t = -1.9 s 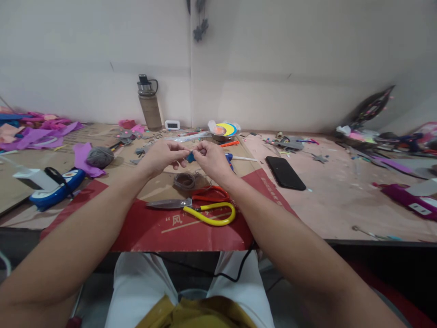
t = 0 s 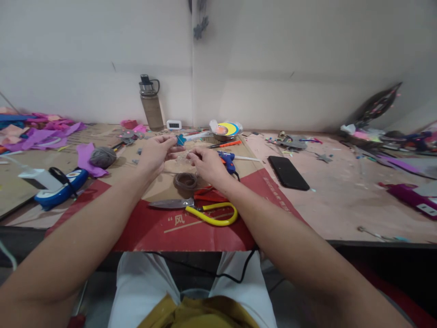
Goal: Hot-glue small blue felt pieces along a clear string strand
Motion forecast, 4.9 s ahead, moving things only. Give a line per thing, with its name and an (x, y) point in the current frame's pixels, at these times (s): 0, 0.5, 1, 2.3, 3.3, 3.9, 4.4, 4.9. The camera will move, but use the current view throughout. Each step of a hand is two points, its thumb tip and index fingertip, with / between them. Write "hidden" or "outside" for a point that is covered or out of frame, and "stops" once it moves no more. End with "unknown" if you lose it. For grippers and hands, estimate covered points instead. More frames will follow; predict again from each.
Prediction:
small blue felt star on string: (180, 140) (178, 137) (172, 134) (176, 137) (176, 137) (177, 137) (185, 139) (201, 141)
blue hot glue gun: (227, 159) (227, 159) (223, 147) (196, 133) (200, 131) hidden hidden hidden
left hand: (179, 138)/(176, 140) (174, 135)/(174, 136) (170, 133)/(169, 135) (174, 135)/(172, 138) (174, 136)/(171, 139) (175, 138)/(172, 138) (182, 140)/(180, 140) (191, 143)/(195, 145)
right hand: (190, 155)/(187, 161) (220, 144)/(220, 148) (223, 154)/(223, 153) (197, 149)/(194, 136) (199, 149)/(198, 139) unknown

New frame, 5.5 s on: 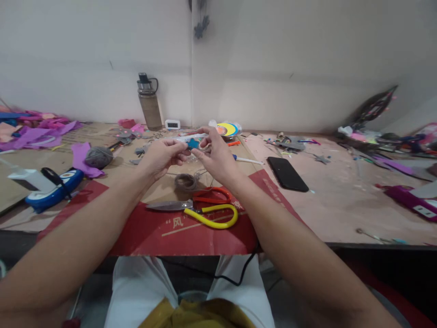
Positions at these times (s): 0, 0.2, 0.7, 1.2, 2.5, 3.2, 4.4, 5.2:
small blue felt star on string: (193, 144) (192, 143) (193, 143) (192, 143) (189, 139) (191, 150) (184, 141) (194, 144)
left hand: (190, 145)/(188, 149) (191, 146)/(189, 149) (195, 148)/(193, 150) (193, 149)/(190, 145) (190, 145)/(186, 139) (194, 156)/(190, 158) (190, 144)/(186, 148) (196, 146)/(196, 147)
right hand: (194, 148)/(196, 136) (197, 147)/(196, 147) (199, 146)/(197, 149) (198, 149)/(194, 145) (191, 144)/(195, 146) (196, 153)/(199, 157) unknown

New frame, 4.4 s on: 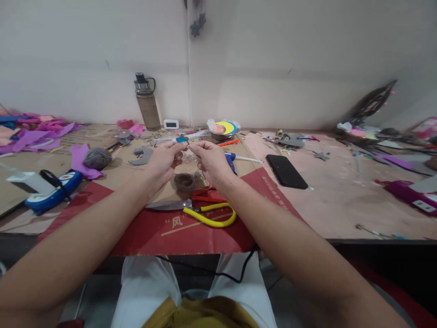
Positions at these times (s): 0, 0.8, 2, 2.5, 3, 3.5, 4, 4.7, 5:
small blue felt star on string: (182, 140) (192, 144) (164, 135) (92, 110) (162, 134) (165, 134) stops
blue hot glue gun: (230, 159) (230, 159) (230, 159) (230, 159) (216, 142) (202, 125) (195, 129) (195, 131) (192, 134)
left hand: (187, 144)/(184, 148) (194, 145)/(194, 146) (164, 131)/(162, 133) (97, 109)/(95, 107) (163, 130)/(161, 134) (165, 130)/(164, 134) (162, 129)/(160, 131) (166, 130)/(164, 133) (166, 130)/(164, 133)

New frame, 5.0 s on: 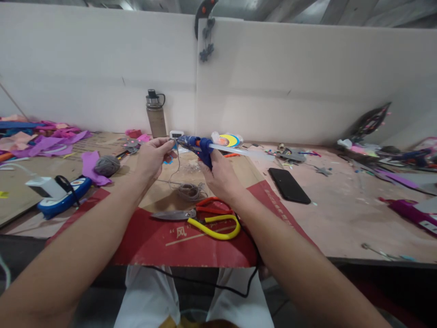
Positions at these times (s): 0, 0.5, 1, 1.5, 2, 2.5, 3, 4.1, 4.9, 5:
blue hot glue gun: (201, 148) (204, 146) (204, 147) (201, 148) (201, 149) (201, 150) (216, 144) (205, 149) (220, 166) (233, 173)
right hand: (200, 160)/(196, 146) (201, 160)/(196, 145) (199, 161)/(196, 149) (199, 162)/(195, 148) (199, 162)/(194, 150) (199, 163)/(195, 149) (208, 155)/(208, 149) (202, 160)/(200, 148) (215, 170)/(224, 168) unknown

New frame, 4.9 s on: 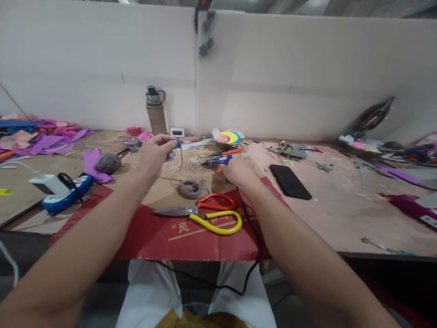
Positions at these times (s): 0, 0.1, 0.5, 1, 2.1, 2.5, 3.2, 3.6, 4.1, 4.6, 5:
small blue felt star on string: (178, 144) (181, 145) (190, 151) (193, 153) (194, 153) (193, 153) (196, 154) (197, 157) (195, 160) (199, 161) (205, 159)
blue hot glue gun: (222, 161) (236, 168) stops
left hand: (179, 142)/(176, 142) (180, 143)/(179, 144) (192, 150)/(190, 147) (194, 151)/(189, 150) (197, 151)/(194, 152) (194, 150)/(192, 151) (197, 151)/(194, 152) (197, 153)/(196, 155) (198, 154)/(195, 157) (186, 148)/(191, 154) (175, 149)/(175, 151)

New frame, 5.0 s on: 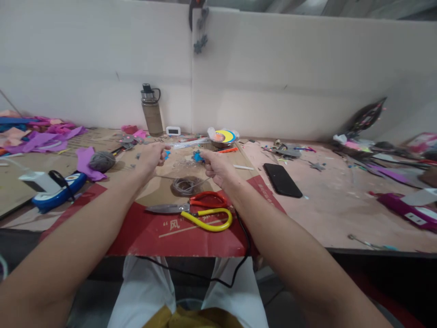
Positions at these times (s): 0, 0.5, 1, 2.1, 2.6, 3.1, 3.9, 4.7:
small blue felt star on string: (197, 158) (197, 157) (198, 159) (155, 140) (172, 143) (172, 143) (173, 145) (168, 142)
blue hot glue gun: (224, 166) (224, 166) (224, 166) (224, 166) (224, 166) (224, 166) hidden (204, 138)
left hand: (168, 148)/(168, 150) (183, 150)/(186, 150) (202, 154)/(200, 155) (153, 136)/(151, 136) (170, 138)/(173, 140) (171, 140)/(170, 143) (172, 141)/(170, 144) (167, 138)/(165, 141)
right hand: (200, 153)/(208, 157) (200, 153)/(208, 157) (200, 154)/(200, 157) (201, 140)/(200, 149) (198, 152)/(197, 150) (214, 148)/(209, 154) unknown

